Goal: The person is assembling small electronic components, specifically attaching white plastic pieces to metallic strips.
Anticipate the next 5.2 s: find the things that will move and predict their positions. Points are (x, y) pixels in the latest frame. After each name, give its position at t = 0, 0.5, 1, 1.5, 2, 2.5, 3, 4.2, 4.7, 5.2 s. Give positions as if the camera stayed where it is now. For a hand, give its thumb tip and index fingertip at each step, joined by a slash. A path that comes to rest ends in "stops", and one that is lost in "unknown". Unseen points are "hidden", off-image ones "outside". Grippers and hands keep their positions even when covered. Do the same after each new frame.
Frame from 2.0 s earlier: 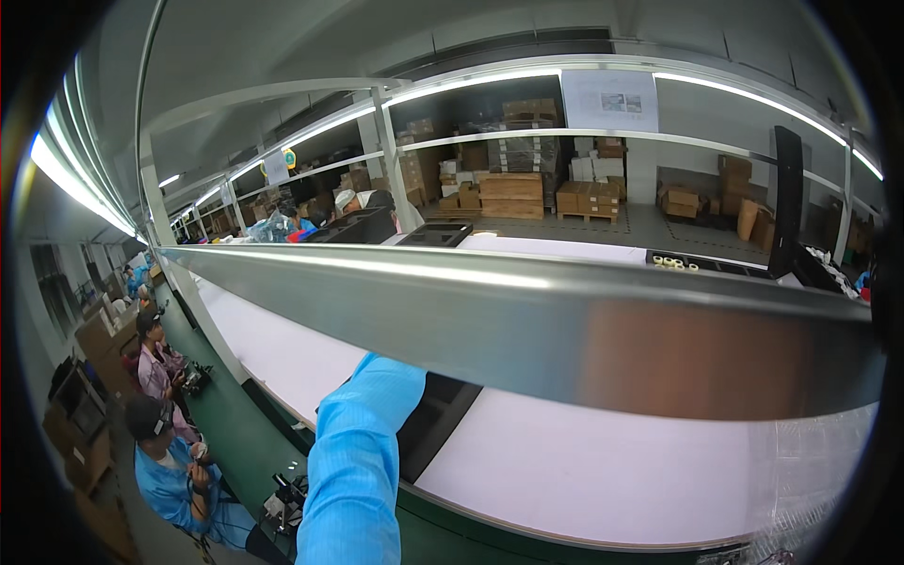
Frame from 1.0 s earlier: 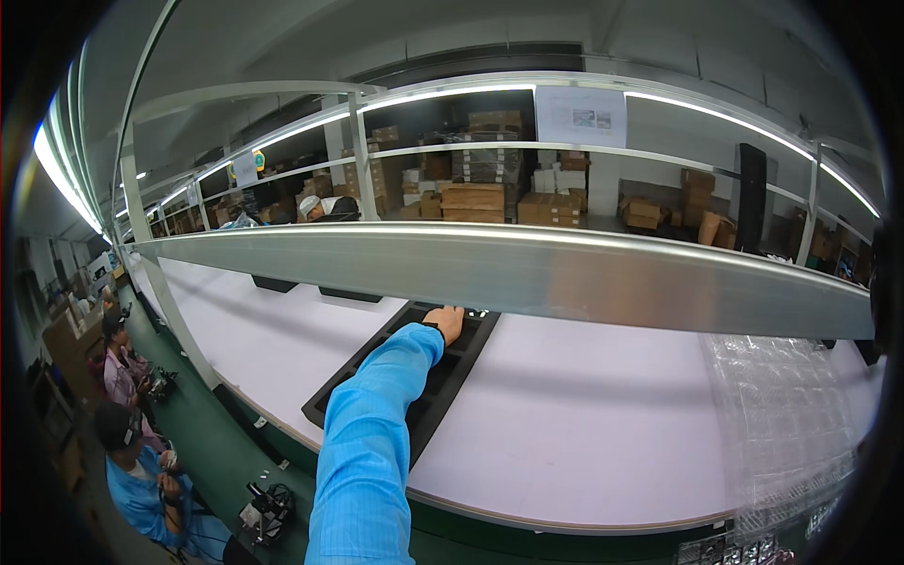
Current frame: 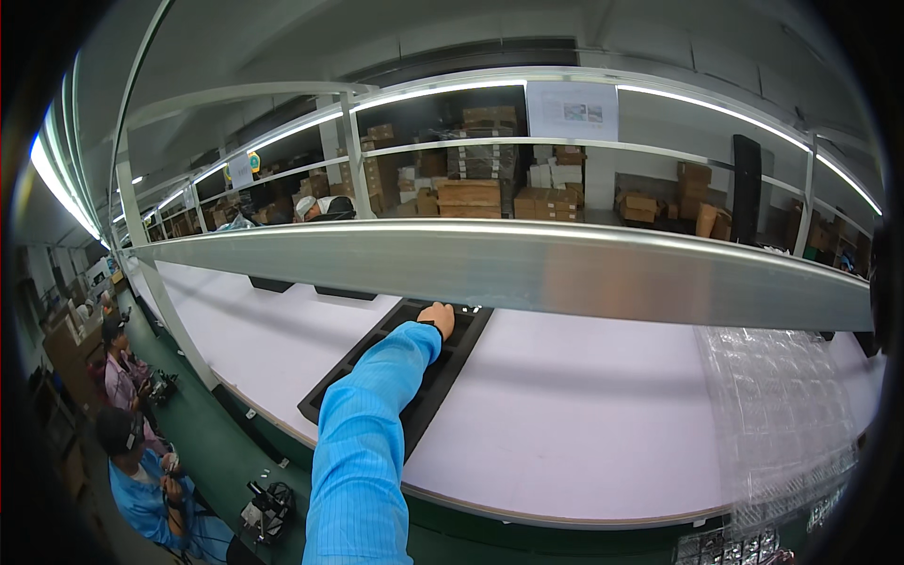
left hand: (448, 310)/(445, 312) (441, 304)/(439, 309) (421, 463)/(424, 485) outside outside outside outside outside outside outside

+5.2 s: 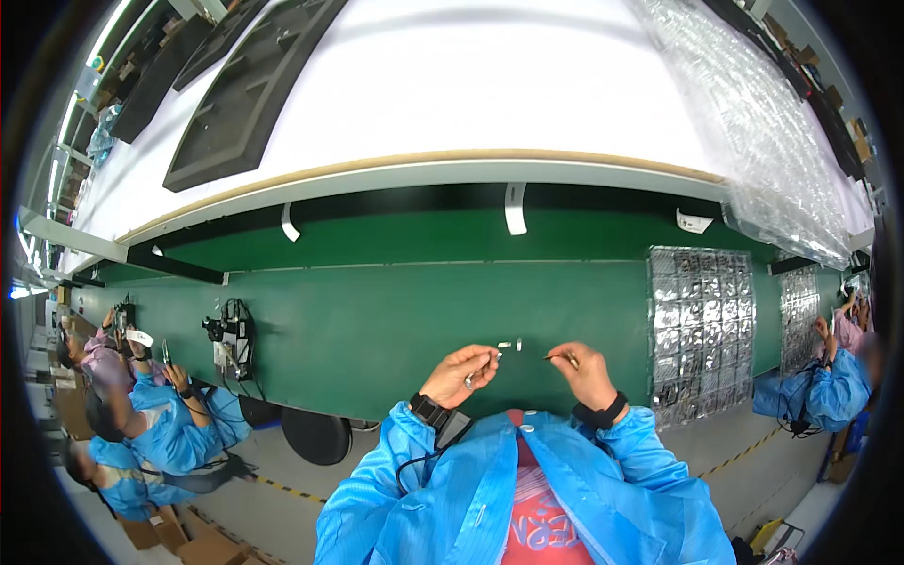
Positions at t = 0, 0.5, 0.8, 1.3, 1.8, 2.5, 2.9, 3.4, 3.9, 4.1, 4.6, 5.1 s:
metal utility knife: (571, 360) (549, 359) (548, 358) (547, 357) (524, 367) (537, 360) (553, 377) (558, 377) (560, 376) (551, 367) (580, 348) (592, 341)
left hand: (484, 355)/(496, 354) (484, 362)/(490, 363) (491, 358)/(491, 356) (490, 358)/(489, 355) (495, 354)/(502, 351) (499, 361)/(508, 357) (504, 370)/(512, 364) (503, 375)/(512, 369) (508, 373)/(516, 366) (478, 370)/(484, 370) (455, 371)/(460, 370) (489, 339)/(494, 331)
right hand: (555, 359)/(555, 352) (540, 358)/(543, 355) (537, 357)/(539, 353) (538, 356)/(540, 350) (510, 368)/(507, 346) (529, 367)/(534, 355) (511, 387)/(529, 369) (512, 388)/(531, 374) (517, 388)/(536, 371) (530, 372)/(544, 364) (570, 348)/(575, 347) (576, 338)/(581, 323)

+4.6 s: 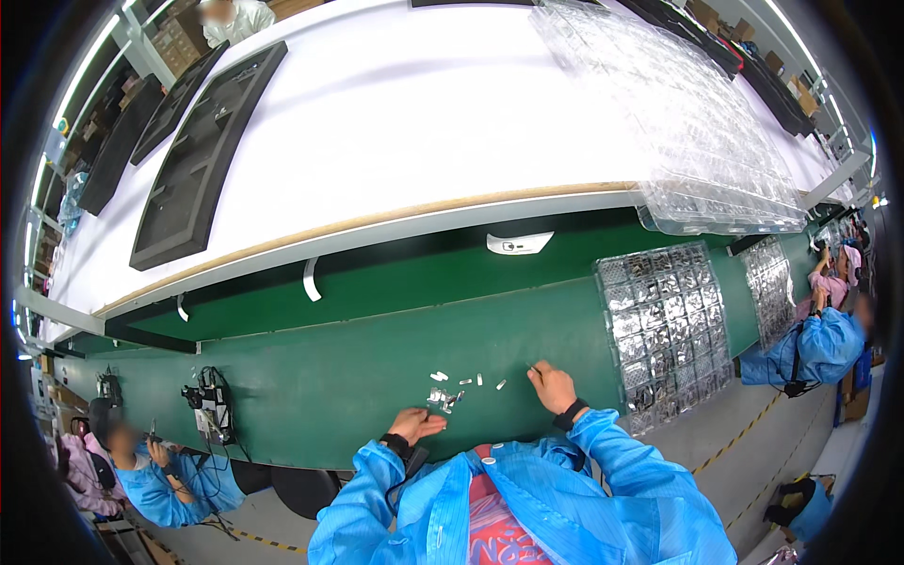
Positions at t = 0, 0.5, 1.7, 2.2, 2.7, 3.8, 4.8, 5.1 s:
white curved plastic shell: (518, 243) (518, 243) (495, 250) (505, 370) (512, 449) (509, 417) (503, 401) (502, 397)
metal utility knife: (540, 370) (551, 363) (560, 367) stops
left hand: (424, 411)/(430, 410) (446, 376)/(451, 368) (471, 290)/(475, 271) (480, 380)/(481, 339) (491, 409)/(491, 357) (494, 410)/(490, 362) (493, 417)/(491, 363) (498, 422)/(494, 363)
right hand: (530, 372)/(537, 370) (536, 362)/(538, 346) (542, 328)/(540, 321) (512, 370)/(508, 362) (510, 400)/(506, 394) (505, 401)/(518, 386) (499, 401)/(508, 352) (500, 402)/(509, 351)

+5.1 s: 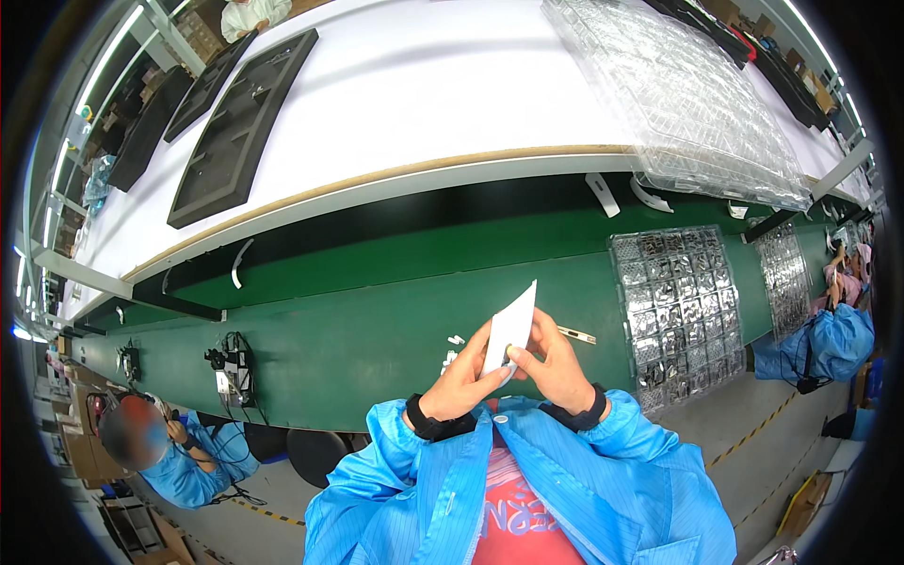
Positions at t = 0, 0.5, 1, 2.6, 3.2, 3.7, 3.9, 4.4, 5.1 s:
white curved plastic shell: (510, 331) (507, 328) (509, 323) (240, 269) stops
white curved plastic shell: (650, 198) (650, 198) (650, 198) (475, 283) (431, 370) (385, 374) (390, 374) (422, 371) (440, 349)
left hand: (508, 369)/(507, 313) (505, 362)/(499, 312) (500, 359)/(502, 315) (478, 320)/(481, 296) (416, 359)/(393, 328) (415, 393)/(414, 384) (419, 392)/(418, 382) (447, 382)/(445, 367) (458, 357)/(452, 332)
right hand: (511, 351)/(521, 305) (511, 350)/(529, 306) (503, 339)/(508, 315) (491, 332)/(487, 330) (478, 374)/(477, 366) (527, 345)/(528, 337) (523, 356)/(520, 347) (521, 355)/(523, 352) (519, 349)/(520, 343)

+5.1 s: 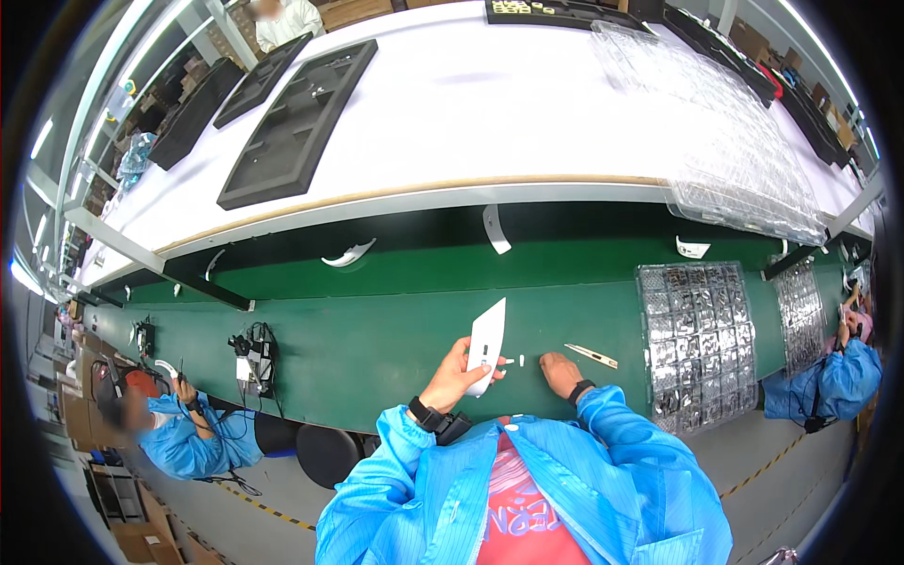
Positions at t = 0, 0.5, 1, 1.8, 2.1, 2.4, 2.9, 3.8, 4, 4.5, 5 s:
white curved plastic shell: (487, 345) (493, 321) (493, 325) (499, 334) (498, 334) (501, 331) (498, 326) (511, 318) (512, 303) (435, 258) hidden
white curved plastic shell: (692, 249) (692, 249) (692, 249) (692, 249) (692, 249) (692, 249) (692, 249) (692, 249) (692, 249) (591, 247) hidden
left hand: (490, 365)/(485, 341) (502, 359)/(490, 317) (510, 369)/(504, 326) (511, 369)/(510, 334) (513, 375)/(511, 335) (516, 379)/(515, 337) (516, 379)/(518, 336) (507, 362)/(513, 326) (508, 349)/(514, 331) (463, 264)/(458, 254) (471, 258)/(466, 243)
right hand: (543, 367)/(543, 362) (530, 361)/(520, 356) (524, 361)/(519, 356) (537, 366)/(532, 362) (531, 371)/(527, 366) (531, 371)/(528, 366) (523, 365)/(527, 361) (523, 343)/(532, 301) (521, 341)/(527, 306) (574, 280)/(588, 263) (567, 259)/(569, 252)

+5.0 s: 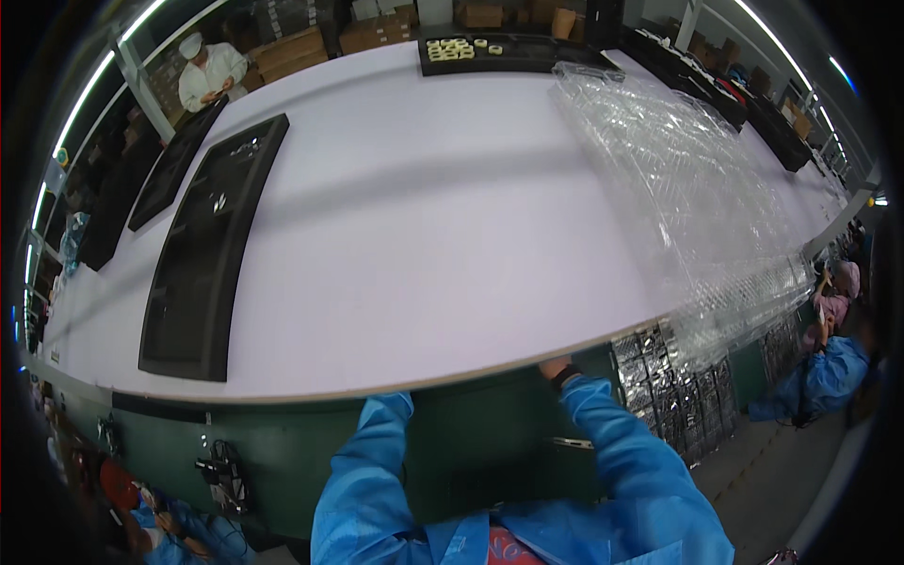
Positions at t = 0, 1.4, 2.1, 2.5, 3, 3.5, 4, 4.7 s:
white curved plastic shell: hidden (416, 555) outside outside outside outside outside outside
small white-backed strip: (498, 463) (498, 463) (496, 459) (495, 453) (500, 477) (506, 515) (493, 508) (502, 497)
left hand: (429, 353)/(422, 337) (429, 503)/(430, 487) (434, 521)/(437, 507) (445, 523)/(444, 506) (450, 522)/(440, 496) (475, 520)/(441, 476) (492, 510)/(473, 466) (485, 512)/(464, 468)
right hand: (533, 343)/(534, 334) (469, 507)/(458, 501) (503, 457)/(499, 455) (505, 456)/(500, 451) (506, 450)/(507, 445) (510, 509)/(507, 501) (500, 499)/(500, 491) (510, 487)/(512, 483)

